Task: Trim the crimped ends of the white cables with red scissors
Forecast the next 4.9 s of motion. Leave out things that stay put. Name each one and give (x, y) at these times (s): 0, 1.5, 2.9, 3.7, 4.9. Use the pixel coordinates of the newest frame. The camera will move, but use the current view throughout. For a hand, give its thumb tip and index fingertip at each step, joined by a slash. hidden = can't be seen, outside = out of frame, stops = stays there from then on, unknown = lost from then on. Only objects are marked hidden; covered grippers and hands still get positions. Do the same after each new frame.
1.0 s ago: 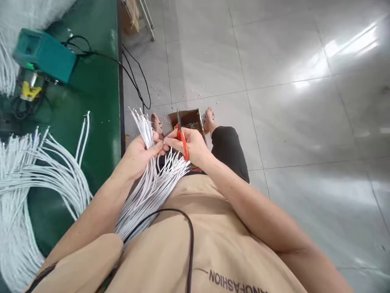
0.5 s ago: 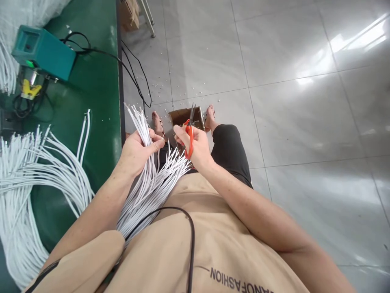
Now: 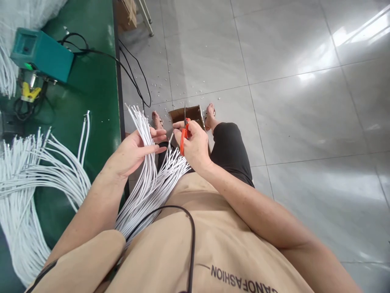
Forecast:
red-handled scissors: (185, 132) (172, 149) (180, 137) (180, 138) (175, 147)
left hand: (163, 147)/(158, 134) (164, 147)/(152, 140) (168, 149)/(156, 140) (166, 147)/(158, 140) (163, 143)/(162, 135)
right hand: (175, 130)/(172, 128) (171, 150)/(177, 153) (167, 143)/(166, 140) (168, 141)/(167, 141) (177, 145)/(179, 150)

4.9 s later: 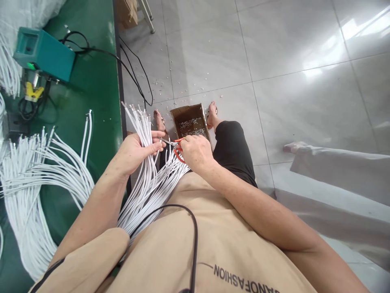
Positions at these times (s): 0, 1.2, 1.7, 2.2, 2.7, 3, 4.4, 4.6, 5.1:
red-handled scissors: (177, 146) (170, 126) (172, 123) (169, 133) (171, 135) (171, 137) (173, 114) (163, 117) (167, 114)
left hand: (165, 143)/(164, 135) (160, 135)/(159, 134) (160, 134)/(147, 131) (156, 133)/(145, 129) (156, 134)/(150, 130) (157, 134)/(147, 133) (154, 129)/(156, 124) (152, 127)/(156, 126) (152, 126)/(149, 123)
right hand: (179, 145)/(181, 149) (158, 127)/(159, 130) (151, 123)/(157, 127) (169, 136)/(175, 139) (178, 139)/(180, 141) (175, 139)/(180, 144) (159, 113)/(157, 113) (152, 117)/(157, 123) (146, 113)/(151, 118)

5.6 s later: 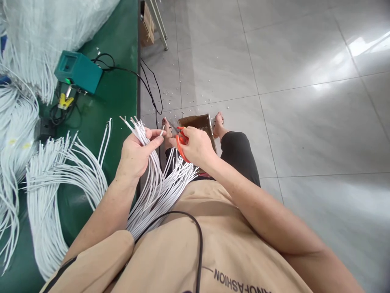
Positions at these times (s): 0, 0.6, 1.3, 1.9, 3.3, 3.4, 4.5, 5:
red-handled scissors: (180, 138) (176, 141) (187, 129) hidden (177, 140) (177, 141) (184, 133) (184, 139)
left hand: (164, 140)/(150, 139) (167, 140)/(156, 141) (171, 140)/(161, 140) (172, 142)/(162, 137) (168, 139)/(154, 137) (168, 139)/(155, 137) (173, 143)/(161, 140) (168, 141)/(163, 129)
right hand: (171, 137)/(180, 145) (176, 142)/(182, 147) (171, 134)/(171, 135) unknown

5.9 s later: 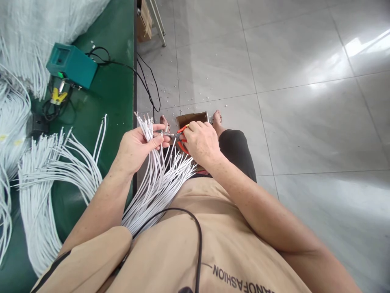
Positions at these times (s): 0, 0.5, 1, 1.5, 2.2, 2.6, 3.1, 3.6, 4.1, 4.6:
red-handled scissors: (180, 137) (178, 129) (169, 135) (177, 137) (177, 140) (183, 129) (182, 132) (191, 127) (185, 126) (174, 125)
left hand: (167, 135)/(164, 127) (170, 139)/(166, 125) (167, 141)/(166, 127) (163, 138)/(150, 135) (164, 137)/(152, 137) (167, 138)/(154, 137) (170, 141)/(155, 136) (168, 138)/(153, 136) (161, 136)/(162, 128) (163, 135)/(152, 130)
right hand: (182, 133)/(186, 138) (162, 129)/(166, 134) (164, 134)/(170, 141) (174, 139)/(181, 145) (176, 143)/(184, 148) (173, 131)/(170, 131) (168, 135)/(173, 136) (173, 121)/(175, 129) (176, 123)/(171, 121) (159, 125)/(162, 128)

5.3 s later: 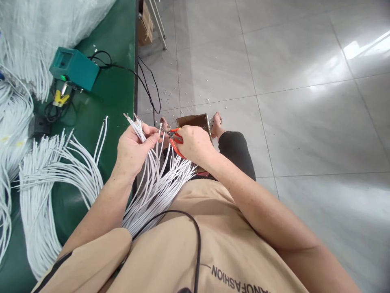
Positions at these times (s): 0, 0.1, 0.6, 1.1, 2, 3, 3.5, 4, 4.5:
red-handled scissors: (174, 137) (174, 137) (179, 136) (182, 128) (178, 129) (170, 134) (172, 137) stops
right hand: (172, 139)/(180, 145) (171, 139)/(179, 143) (173, 137)/(178, 141) (168, 131)/(166, 129) (162, 127)/(163, 131) (162, 134)/(166, 140) (169, 140)/(177, 143) (175, 141)/(180, 138) (179, 142)/(183, 146)

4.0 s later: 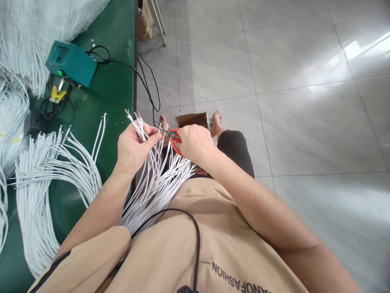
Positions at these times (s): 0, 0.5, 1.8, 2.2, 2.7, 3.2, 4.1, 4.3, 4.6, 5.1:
red-handled scissors: (173, 136) (173, 137) (180, 128) (184, 130) (186, 128) (182, 132) (182, 135) (179, 138) (180, 136) (180, 128)
left hand: (161, 135)/(150, 134) (162, 134)/(149, 135) (168, 136)/(152, 137) (165, 136)/(152, 137) (165, 137)/(155, 137) (165, 136)/(152, 134) (166, 137)/(159, 128) (166, 137)/(163, 124) stops
right hand: (175, 139)/(180, 136) (178, 140)/(182, 145) (164, 131)/(163, 132) (166, 131)/(166, 132) (168, 123)/(172, 134) (163, 134)/(167, 135) (174, 133)/(174, 138) (182, 137)/(183, 140) (185, 132)/(187, 139) (162, 128)/(168, 134)

